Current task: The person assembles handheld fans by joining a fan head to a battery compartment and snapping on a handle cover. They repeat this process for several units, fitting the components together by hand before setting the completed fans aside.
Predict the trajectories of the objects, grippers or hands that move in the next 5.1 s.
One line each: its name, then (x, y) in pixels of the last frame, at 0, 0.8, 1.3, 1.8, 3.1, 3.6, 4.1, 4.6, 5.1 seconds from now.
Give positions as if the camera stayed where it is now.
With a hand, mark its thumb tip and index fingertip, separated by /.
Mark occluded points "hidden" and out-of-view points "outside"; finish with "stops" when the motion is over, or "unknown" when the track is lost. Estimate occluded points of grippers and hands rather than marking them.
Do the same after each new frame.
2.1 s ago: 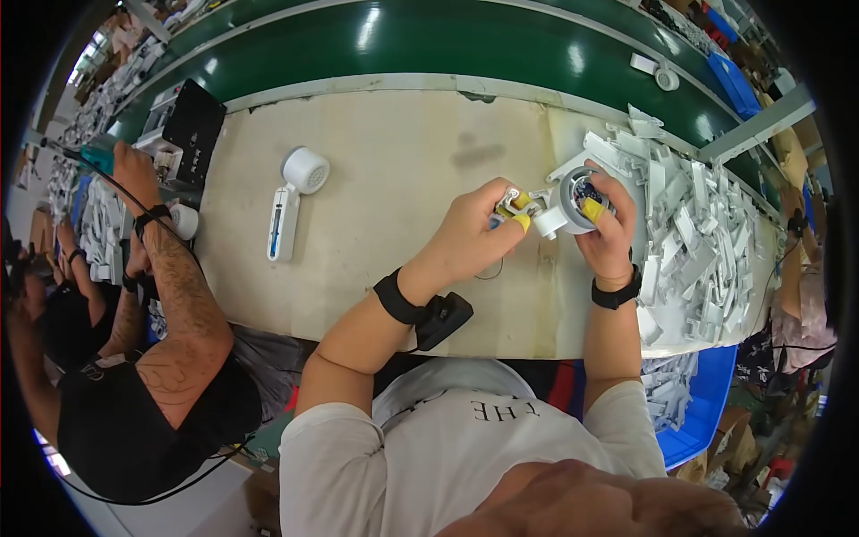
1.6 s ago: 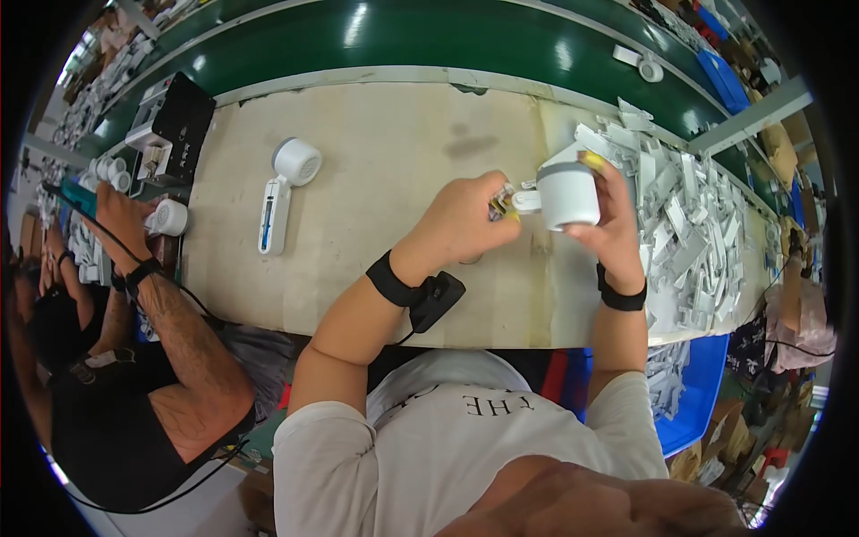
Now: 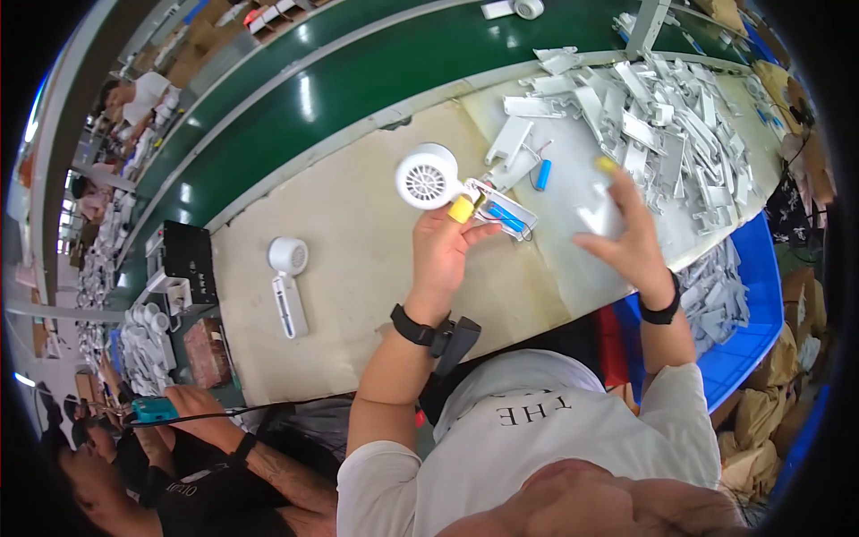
white handheld fan with blue battery: (450, 188) (398, 209) (339, 246) (285, 269) stops
white handheld fan with blue battery: (517, 8) (517, 8) (517, 8) (484, 7) (442, 234) (466, 235) (461, 257) (497, 257) (421, 233)
white plastic handle cover: (600, 215) (456, 218) (411, 272) hidden (287, 303) stops
left hand: (460, 205)/(472, 186) (429, 208)/(420, 182) (365, 260)/(361, 213) (290, 295)/(276, 285) (423, 221)/(449, 204) (468, 251)/(459, 235) (487, 271)/(474, 249) (480, 270)/(485, 265) (441, 232)/(450, 212)
right hand: (590, 229)/(601, 171) (476, 232)/(474, 185) (453, 296)/(471, 262) (486, 28)/(501, 11) (512, 172)/(491, 178) (531, 197)/(506, 206) (505, 243)/(473, 213) (542, 234)/(529, 200) (639, 201)/(657, 169)

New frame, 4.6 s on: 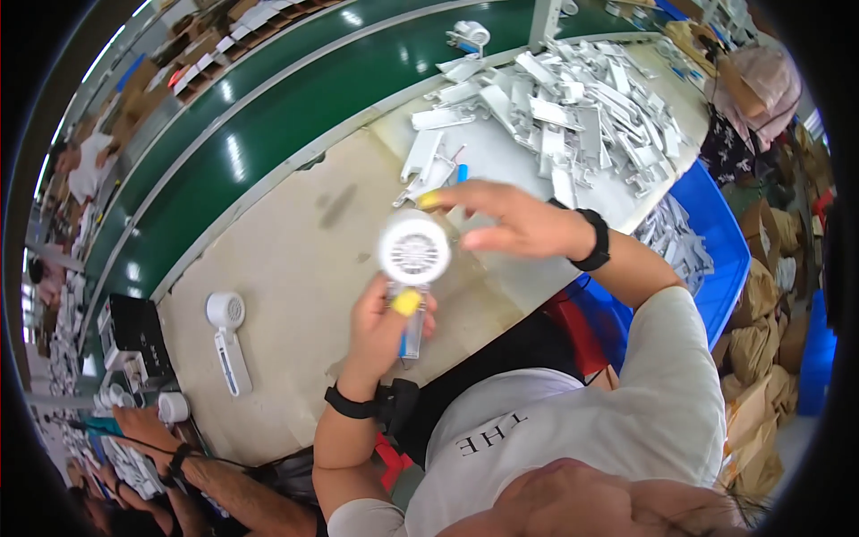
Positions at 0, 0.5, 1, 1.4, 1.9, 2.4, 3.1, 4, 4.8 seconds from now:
white handheld fan with blue battery: (412, 266) (334, 256) (312, 267) (312, 278) (268, 311) (253, 311) (245, 315) (239, 323) (239, 323)
white handheld fan with blue battery: (467, 36) (467, 36) (467, 36) (467, 36) (467, 36) (467, 36) (412, 54) (344, 266) (405, 269)
white plastic handle cover: hidden (563, 171) (392, 246) (384, 257) (347, 275) (351, 304) hidden (248, 357) (248, 357)
left hand: (412, 291)/(417, 285) (363, 260)/(370, 239) (342, 259)/(348, 232) (341, 272)/(338, 240) (306, 293)/(294, 261) (295, 306)/(285, 264) (255, 339)/(231, 329) (327, 233)/(358, 209) (378, 263)/(394, 256)
right hand: (466, 238)/(445, 207) (566, 184)/(577, 148) (415, 268)/(395, 228) (400, 274)/(368, 235) (381, 282)/(368, 247) (382, 325)/(392, 294) (426, 60)/(433, 59) (392, 252)/(393, 252) (462, 211)/(446, 213)

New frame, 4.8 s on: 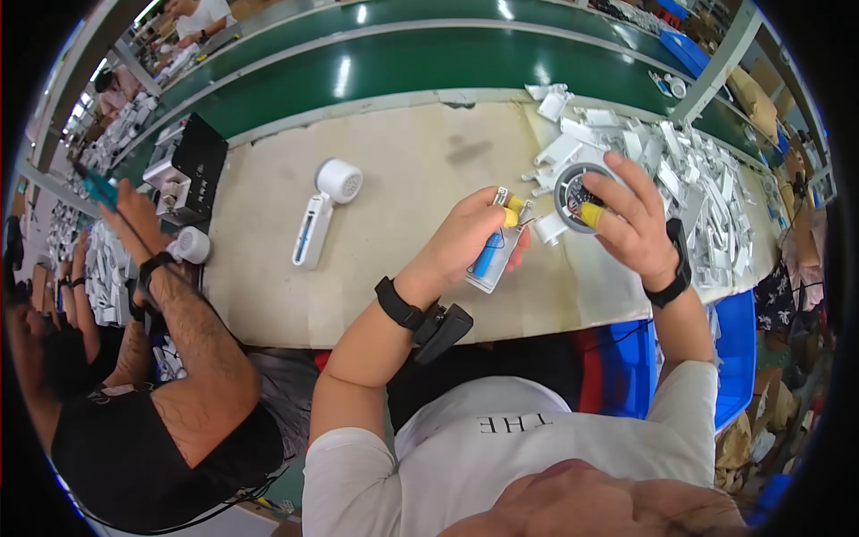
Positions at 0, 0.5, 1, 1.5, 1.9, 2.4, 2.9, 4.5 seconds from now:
white handheld fan with blue battery: (553, 222) (565, 224) (561, 222) (558, 215) (454, 144) (418, 148) (450, 161) (412, 163)
white plastic handle cover: (552, 106) (552, 106) (552, 106) (552, 106) (556, 109) (549, 117) (494, 178) (431, 230)
left hand: (509, 212)/(522, 215) (525, 241)/(521, 232) (535, 257)/(520, 237) (539, 237)/(545, 239) (461, 168)/(478, 162) (437, 159)/(443, 147) (458, 173)/(464, 156) (411, 183)/(405, 155)
right hand: (592, 211)/(591, 202) (598, 213)/(598, 217) (577, 234)/(560, 186) (578, 141)/(546, 159) (545, 96)/(568, 92) (537, 95)/(525, 96) (496, 191)/(495, 136) (486, 246)/(496, 230)

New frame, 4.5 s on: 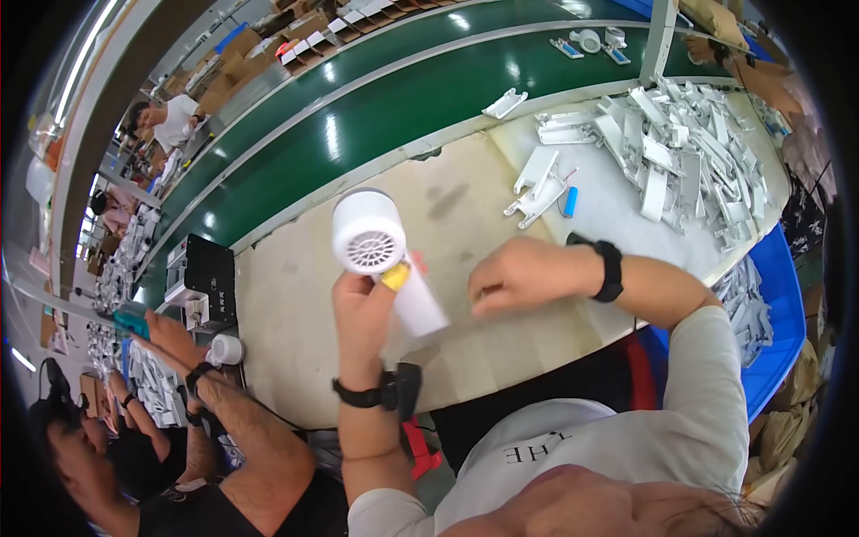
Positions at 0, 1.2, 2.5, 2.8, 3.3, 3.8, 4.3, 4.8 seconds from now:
white handheld fan with blue battery: (381, 252) (293, 297) (293, 297) (293, 297) (293, 297) (293, 297) (293, 297) hidden
white handheld fan with blue battery: (578, 43) (566, 59) (361, 264) (389, 262) (430, 230) (425, 232) (452, 232) (449, 229)
white plastic handle cover: (420, 306) (299, 327) (299, 327) (299, 327) (299, 327) (299, 327) (299, 327) hidden
left hand: (389, 268)/(378, 240) (381, 280)/(359, 252) (365, 236)/(384, 219) (369, 247)/(395, 231) (431, 245)/(434, 238) (448, 259)/(439, 248) (469, 276)/(457, 261) (464, 252)/(470, 252)
right hand: (480, 302)/(487, 282) (563, 79)/(568, 80) (462, 265)/(435, 213) (457, 258)/(424, 200) (482, 199)/(464, 180) (476, 214)/(449, 170) (476, 230)/(453, 204) (475, 180)/(457, 188)

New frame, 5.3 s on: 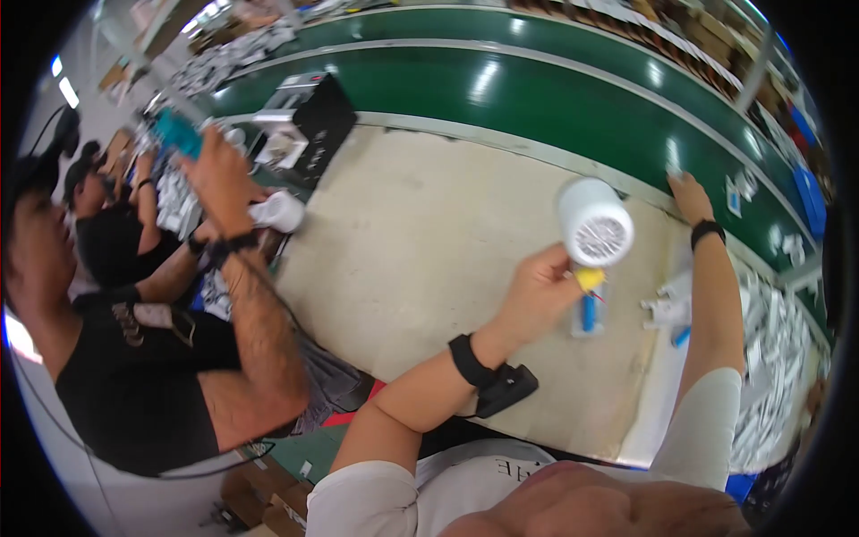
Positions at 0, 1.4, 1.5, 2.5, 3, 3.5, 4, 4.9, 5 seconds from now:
white handheld fan with blue battery: (593, 246) (582, 243) (582, 245) (551, 229) (391, 166) (421, 194) stops
white handheld fan with blue battery: (740, 189) (740, 189) (740, 189) (740, 189) (740, 189) (712, 164) (639, 168) (630, 305) (624, 315)
white plastic handle cover: (676, 176) (620, 279) (621, 281) (593, 302) (483, 257) (410, 229) stops
left hand: (598, 274)/(603, 254) (588, 248)/(596, 234) (587, 251)/(594, 237) (572, 238)/(588, 217) (402, 196)/(391, 183) (512, 252)/(511, 211) (581, 228)/(595, 233) (577, 238)/(612, 254) (580, 248)/(616, 266)
right hand: (674, 187)/(683, 179) (613, 288)/(637, 244) (610, 289)/(635, 245) (597, 305)/(607, 304) (643, 246)/(647, 235) (689, 178)/(702, 183) (663, 195)/(657, 202) (602, 310)/(642, 234) (603, 316)/(639, 237)

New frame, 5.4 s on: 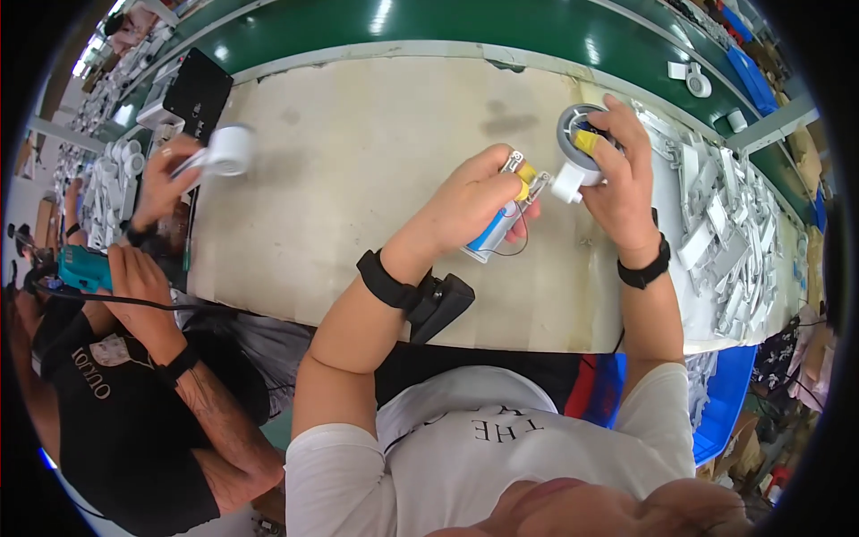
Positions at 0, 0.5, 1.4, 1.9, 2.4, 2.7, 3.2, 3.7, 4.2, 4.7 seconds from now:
white handheld fan with blue battery: (558, 175) (553, 175) (669, 209) (546, 111) (478, 99) (483, 106) (506, 122) (492, 125) (463, 108) (288, 109)
white plastic handle cover: (651, 134) (651, 134) (651, 134) (641, 128) (602, 117) (564, 145) (522, 152) (495, 158) (487, 179) hidden
left hand: (515, 180)/(524, 182) (527, 195)/(517, 186) (541, 219)/(530, 216) (501, 137)/(520, 134) (471, 121)/(481, 106) (468, 119)/(476, 105) (474, 132)/(483, 112) (452, 128)/(453, 98) (430, 128)/(450, 100) (294, 148)/(279, 140)
right hand: (575, 155)/(587, 132) (570, 162)/(575, 141) (571, 186)/(558, 141) (655, 122)/(646, 93) (587, 110)/(595, 75) (544, 164)/(561, 101) (522, 171)/(527, 112) (505, 172)/(526, 109) (497, 208)/(513, 195) (571, 101)/(576, 84)

